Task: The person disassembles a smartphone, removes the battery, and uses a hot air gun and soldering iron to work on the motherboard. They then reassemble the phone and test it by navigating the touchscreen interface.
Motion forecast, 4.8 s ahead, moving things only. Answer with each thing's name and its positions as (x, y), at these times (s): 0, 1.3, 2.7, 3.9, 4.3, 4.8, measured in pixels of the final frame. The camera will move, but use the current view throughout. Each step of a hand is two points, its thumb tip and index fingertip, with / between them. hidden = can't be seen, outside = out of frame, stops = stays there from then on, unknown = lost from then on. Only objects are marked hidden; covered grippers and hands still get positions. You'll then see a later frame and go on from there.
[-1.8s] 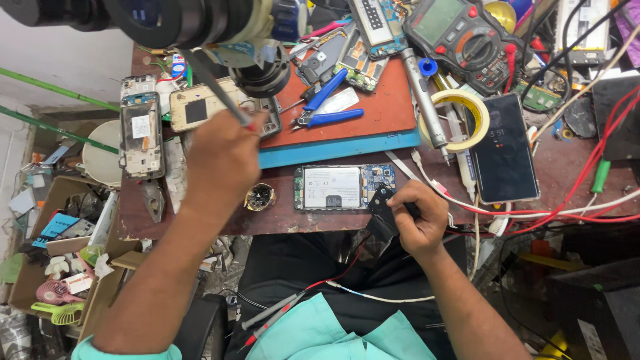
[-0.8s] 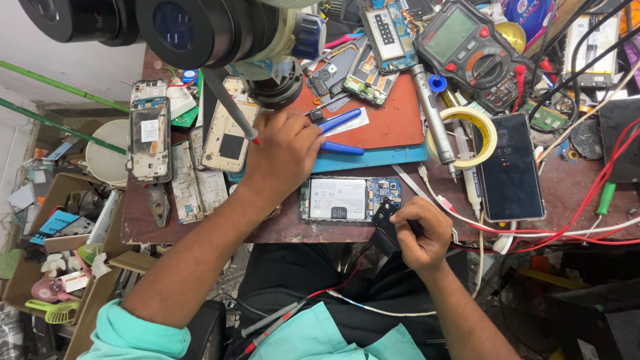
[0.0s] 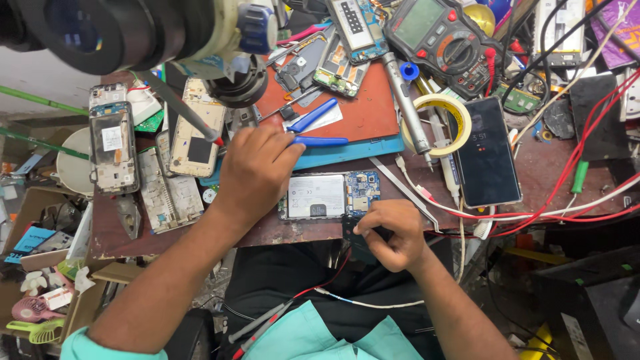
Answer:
black plastic motherboard cover: (357, 234) (347, 190) (357, 199) (352, 194) (349, 193) (345, 192)
phone chassis with green circuit board: (342, 66) (342, 66) (342, 66) (369, 79) (369, 75) (369, 83)
blue phone chassis with white label: (355, 24) (355, 24) (355, 24) (371, 24) (361, 23) (349, 28)
left hand: (292, 156)/(299, 145) (349, 231)/(341, 179) (348, 209)/(359, 177) (348, 207)/(360, 176) (344, 204)/(355, 169) (338, 196)/(344, 178)
right hand: (371, 233)/(364, 231) (362, 199)/(366, 187) (432, 235)/(488, 222) (378, 92)/(372, 80) (361, 101)/(362, 82) (370, 70)/(361, 76)

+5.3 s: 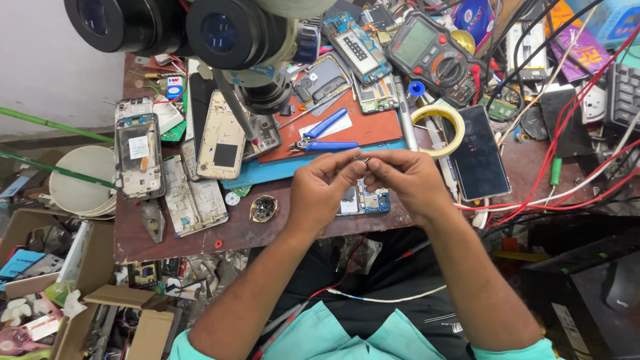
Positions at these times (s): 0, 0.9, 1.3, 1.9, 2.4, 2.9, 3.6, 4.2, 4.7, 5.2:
tiny dark phone component: (364, 161) (352, 168) (349, 168) (350, 165) (359, 149) (363, 149) (353, 117) (373, 138) (383, 167) (411, 167)
small silver metal piece: hidden hidden (379, 148) (374, 122) stops
left hand: (360, 166)/(356, 150) (346, 171)/(350, 168) (341, 167)/(345, 164) (341, 166)/(346, 165) (325, 95)/(326, 93) (363, 147)/(361, 140) (347, 125)/(340, 125) (353, 120)/(349, 115) (346, 190)/(335, 171) (331, 194)/(337, 179)
right hand: (374, 165)/(363, 157) (357, 178)/(357, 162) (383, 147)/(378, 141) (356, 172)/(354, 158) (360, 153)/(362, 144) (361, 153)/(363, 146) (360, 123)/(357, 118) (376, 147)/(381, 137) (382, 173)/(388, 170) (409, 176)/(421, 166)

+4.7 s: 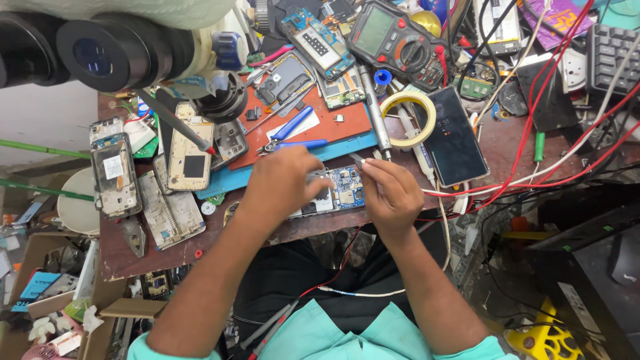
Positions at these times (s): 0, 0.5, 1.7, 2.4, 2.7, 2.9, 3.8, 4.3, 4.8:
black plastic motherboard cover: (316, 188) hidden (283, 100) stops
tiny dark phone component: (362, 162) (394, 159) (369, 195) (377, 198) stops
left hand: (330, 188)/(318, 170) (313, 194)/(317, 179) (354, 202)/(348, 194) (339, 196)/(342, 178) (340, 195)/(345, 177) (341, 195)/(345, 176) stops
right hand: (363, 168)/(367, 164) (394, 167)/(403, 156) (377, 205)/(379, 181) (383, 205)/(380, 189) (382, 207)/(378, 192) (382, 207)/(378, 193) (382, 210)/(378, 195) (386, 204)/(386, 195) (385, 204)/(385, 195)

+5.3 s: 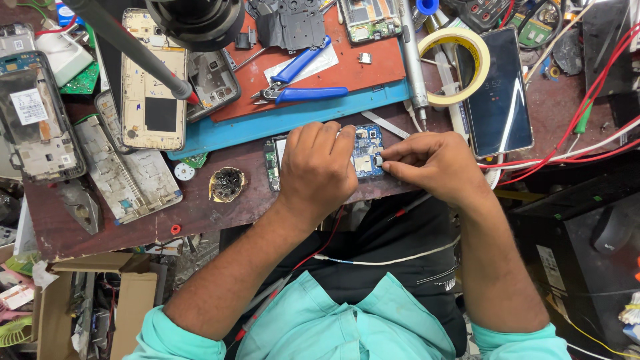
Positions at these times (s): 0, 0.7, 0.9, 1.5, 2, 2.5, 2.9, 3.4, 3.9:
opened smartphone with blue motherboard: (324, 157) (324, 157) (325, 158) (323, 156) (318, 152) (316, 169) (314, 166) (297, 142) (328, 174)
left hand: (343, 153)/(350, 127) (345, 151)/(350, 127) (344, 152)/(350, 126) (342, 152)/(347, 125) (367, 193)/(358, 130) (341, 198)/(354, 165) (348, 185)/(363, 165) (261, 119)/(266, 99) (290, 111)/(306, 116)
right hand: (388, 167)/(384, 153) (385, 169)/(384, 156) (385, 167)/(384, 157) (388, 179)/(377, 167) (396, 160)/(397, 145) (389, 160)/(396, 140) (392, 127)/(382, 113) (332, 181)/(327, 159) (359, 170)/(347, 171)

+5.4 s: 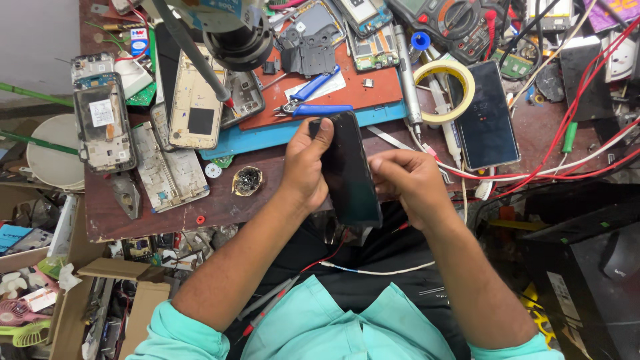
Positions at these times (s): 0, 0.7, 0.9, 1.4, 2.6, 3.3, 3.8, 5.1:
opened smartphone with blue motherboard: (348, 170) (354, 149) (360, 153) (362, 155) (364, 156) (365, 155) (365, 156) (378, 136)
left hand: (326, 121)/(334, 121) (320, 114)/(345, 101) (319, 124)/(350, 108) (328, 123)/(351, 110) (328, 126)/(352, 113) (341, 154)/(357, 109) (349, 144)/(360, 112) (355, 155)/(362, 112)
right hand: (378, 163)/(368, 164) (362, 176)/(352, 149) (363, 203)/(355, 151) (370, 189)/(362, 149) (378, 165)/(363, 153) (369, 201)/(365, 150) (369, 199)/(364, 150) (388, 163)/(381, 134)

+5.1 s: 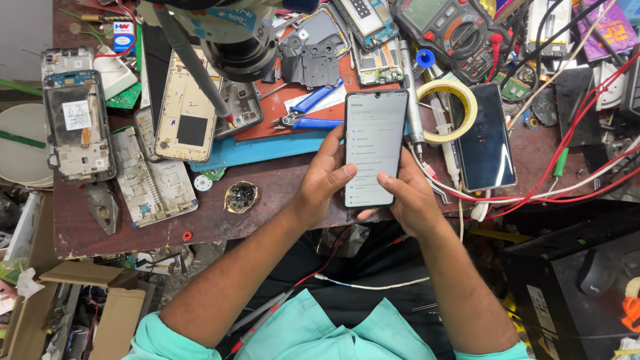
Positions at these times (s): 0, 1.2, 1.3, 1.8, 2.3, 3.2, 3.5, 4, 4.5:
left hand: (351, 168)/(358, 123) (336, 152)/(355, 131) (335, 152)/(354, 130) (333, 149)/(354, 128) (340, 158)/(355, 137) (335, 147)/(354, 126) stops
right hand: (383, 176)/(375, 145) (388, 159)/(366, 148) (370, 166)/(364, 152) (393, 158)/(363, 145) (367, 168)/(365, 157) (382, 194)/(372, 141) (391, 194)/(372, 136) (360, 211)/(374, 135) (373, 181)/(371, 139)

